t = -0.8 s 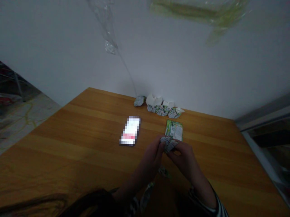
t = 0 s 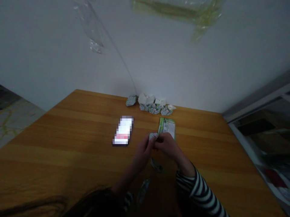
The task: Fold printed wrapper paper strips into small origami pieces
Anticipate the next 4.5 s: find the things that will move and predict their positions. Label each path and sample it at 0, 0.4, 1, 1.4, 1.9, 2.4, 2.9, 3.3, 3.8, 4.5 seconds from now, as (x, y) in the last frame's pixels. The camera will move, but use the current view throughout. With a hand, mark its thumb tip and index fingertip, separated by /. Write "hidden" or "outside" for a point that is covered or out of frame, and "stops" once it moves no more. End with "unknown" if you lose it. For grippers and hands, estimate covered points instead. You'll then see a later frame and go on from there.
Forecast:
nested stack of folded paper pieces: (153, 138) (152, 136) (146, 137) (138, 135) (144, 136) (146, 138) stops
small folded paper piece: hidden hidden (161, 146) (161, 146) (160, 148) (161, 152) (161, 142) (155, 141) stops
left hand: (156, 139)/(159, 135) (152, 136)/(155, 136) (148, 137)/(149, 133) (139, 133)/(140, 131) (144, 136)/(146, 132) (146, 137)/(149, 134) (148, 138)/(150, 134) (149, 138)/(152, 134) (150, 139)/(152, 133) (151, 140)/(153, 135)
right hand: (154, 144)/(151, 146) (156, 140)/(153, 141) (163, 146)/(160, 143) (167, 154)/(164, 149) (164, 149)/(164, 148) (165, 155)/(162, 154) (165, 142)/(164, 146) (159, 142)/(158, 144) stops

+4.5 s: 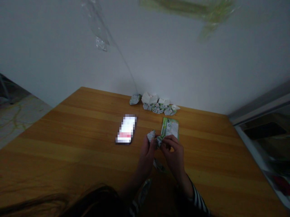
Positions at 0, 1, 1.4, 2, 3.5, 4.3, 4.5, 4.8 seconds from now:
nested stack of folded paper pieces: (151, 137) (158, 141) (159, 142) (159, 141) (155, 140) (150, 139) (142, 138) (144, 139)
small folded paper piece: (159, 140) (166, 139) (165, 139) hidden hidden hidden hidden hidden
left hand: (155, 139)/(157, 135) (161, 144)/(162, 135) (161, 145)/(163, 137) (162, 146)/(163, 136) (155, 143)/(156, 133) (150, 137)/(151, 135) (144, 136)/(144, 133) (144, 137)/(145, 134)
right hand: (162, 143)/(160, 145) (163, 144)/(162, 148) (161, 145)/(159, 144) (160, 146)/(158, 144) (157, 139)/(153, 140) (161, 142)/(158, 141) (165, 160)/(163, 161) (161, 167)/(157, 167)

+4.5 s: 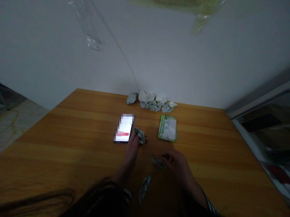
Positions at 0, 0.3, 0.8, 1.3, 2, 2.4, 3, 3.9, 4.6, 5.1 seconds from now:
nested stack of folded paper pieces: (140, 136) (142, 137) (144, 135) (145, 135) (150, 135) (151, 136) (155, 139) (158, 140) (155, 135) (157, 137)
small folded paper piece: (158, 162) (155, 162) (154, 162) (155, 156) (158, 139) (157, 140) (160, 139) (164, 139) (166, 139) (167, 138)
left hand: (142, 134)/(141, 131) (141, 135)/(142, 132) (138, 131)/(143, 130) (142, 133)/(145, 130) (150, 138)/(152, 131) (152, 139)/(154, 132) (157, 144)/(156, 134) (160, 145)/(160, 135) (157, 138)/(159, 132) (160, 142)/(160, 132)
right hand: (163, 156)/(161, 157) (160, 163)/(156, 163) (158, 164)/(154, 164) (160, 158)/(158, 161) (161, 142)/(160, 142) (160, 145)/(159, 144) (160, 146)/(159, 145) (160, 144)/(159, 143) (162, 141)/(160, 137) (163, 143)/(163, 136)

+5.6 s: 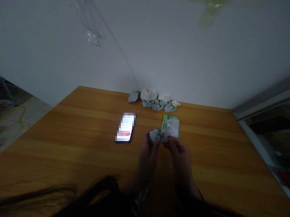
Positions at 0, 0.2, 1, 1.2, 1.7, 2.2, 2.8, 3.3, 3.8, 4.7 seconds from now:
nested stack of folded paper pieces: (155, 136) (155, 136) (155, 139) (154, 140) (154, 140) (155, 137) (153, 136) (155, 139) (158, 132) (164, 126)
small folded paper piece: (164, 138) (166, 138) (164, 143) (164, 141) (164, 141) (165, 141) (162, 137) (160, 139) (164, 132) (167, 127)
left hand: (159, 140)/(156, 132) (161, 140)/(157, 133) (163, 144)/(156, 133) (164, 145)/(155, 132) (163, 144)/(155, 130) (160, 142)/(157, 133) (153, 135)/(157, 132) (156, 137)/(159, 134) (161, 135)/(163, 128) (163, 128)/(165, 119)
right hand: (169, 141)/(169, 139) (166, 142)/(171, 138) (168, 144)/(168, 137) (167, 144)/(169, 138) (168, 144)/(168, 139) (163, 142)/(163, 141) (163, 139)/(163, 138) (159, 141)/(157, 140) (162, 136)/(160, 138) (166, 130)/(165, 134)

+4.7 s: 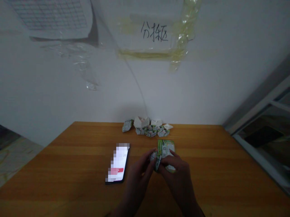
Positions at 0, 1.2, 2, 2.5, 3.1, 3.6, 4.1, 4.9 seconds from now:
nested stack of folded paper pieces: (155, 159) (140, 167) (129, 187) (127, 187) (129, 185) (143, 181) (147, 179) (144, 156)
small folded paper piece: outside outside outside outside (152, 187) (148, 184) hidden hidden
left hand: (154, 161)/(156, 151) (142, 169)/(142, 167) (127, 187)/(131, 186) (126, 187)/(128, 186) (128, 184)/(131, 183) (140, 183)/(142, 174) unknown
right hand: (159, 163)/(158, 168) (148, 183)/(143, 175) outside outside (153, 190)/(150, 194) (150, 188)/(148, 192) (150, 186)/(148, 190) (167, 169)/(160, 160)

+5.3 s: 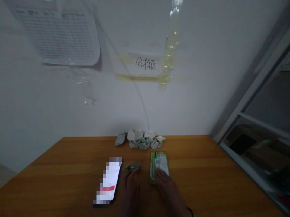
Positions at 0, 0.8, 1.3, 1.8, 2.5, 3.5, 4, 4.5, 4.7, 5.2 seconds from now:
green-edged printed paper sheet: (159, 166) (140, 205) (138, 207) (150, 205) (149, 205) outside outside (150, 213) (154, 207) (148, 203)
right hand: (161, 183)/(153, 175) outside outside (156, 205)/(155, 211) (155, 206)/(154, 209) (153, 215)/outside (152, 210)/outside (156, 204)/(152, 211) (159, 201)/(154, 204) (155, 215)/(151, 198)

